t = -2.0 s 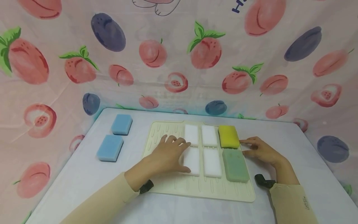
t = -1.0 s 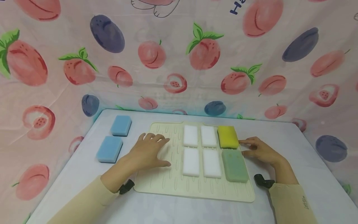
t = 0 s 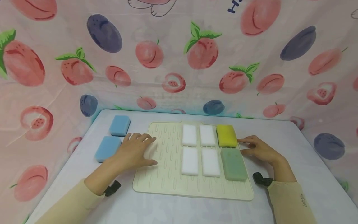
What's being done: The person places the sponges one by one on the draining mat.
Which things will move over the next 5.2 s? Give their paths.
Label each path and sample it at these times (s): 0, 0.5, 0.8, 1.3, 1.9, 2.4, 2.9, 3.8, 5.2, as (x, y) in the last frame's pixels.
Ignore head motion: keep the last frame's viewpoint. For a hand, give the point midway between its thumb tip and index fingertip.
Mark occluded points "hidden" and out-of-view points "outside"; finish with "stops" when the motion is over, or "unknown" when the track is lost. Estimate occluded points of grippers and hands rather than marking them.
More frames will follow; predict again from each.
left hand: (157, 150) (150, 149) (143, 149) (131, 150) (124, 150) (121, 151) (120, 151) (121, 149) (125, 149)

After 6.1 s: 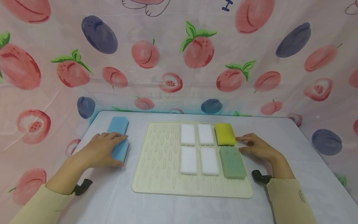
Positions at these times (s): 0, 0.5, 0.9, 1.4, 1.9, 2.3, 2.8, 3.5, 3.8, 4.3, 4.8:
blue sponge: (117, 150) (119, 150) (121, 149) (125, 149) (128, 149) (132, 148) (137, 148) (143, 149) (146, 149) (150, 151) (152, 154)

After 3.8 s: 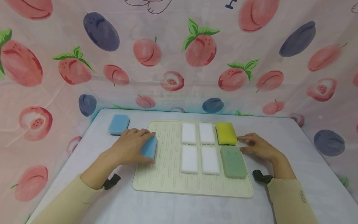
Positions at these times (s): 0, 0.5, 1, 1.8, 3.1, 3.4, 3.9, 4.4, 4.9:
blue sponge: (147, 147) (151, 149) (152, 152) stops
left hand: (156, 147) (160, 149) (161, 153) (162, 155) (158, 149) (154, 144) (143, 136) (134, 132) (129, 129)

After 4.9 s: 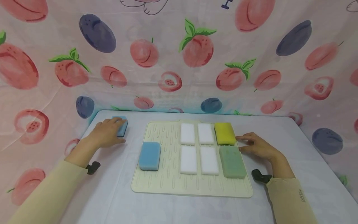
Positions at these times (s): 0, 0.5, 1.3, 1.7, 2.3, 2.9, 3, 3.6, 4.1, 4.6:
blue sponge: (119, 126) (119, 126) (119, 126) (119, 126) (118, 126) (120, 126) (121, 126) (133, 124) (139, 125) (143, 125)
left hand: (128, 130) (126, 128) (125, 125) (125, 126) (125, 126) (128, 125) (129, 125) (141, 123) (147, 124) (152, 124)

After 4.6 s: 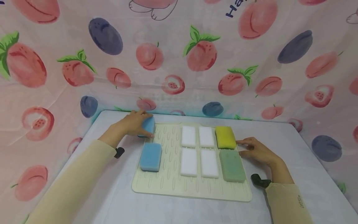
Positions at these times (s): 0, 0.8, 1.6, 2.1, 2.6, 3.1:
blue sponge: (147, 126) (152, 128) (157, 130) stops
left hand: (154, 126) (160, 128) (165, 129) stops

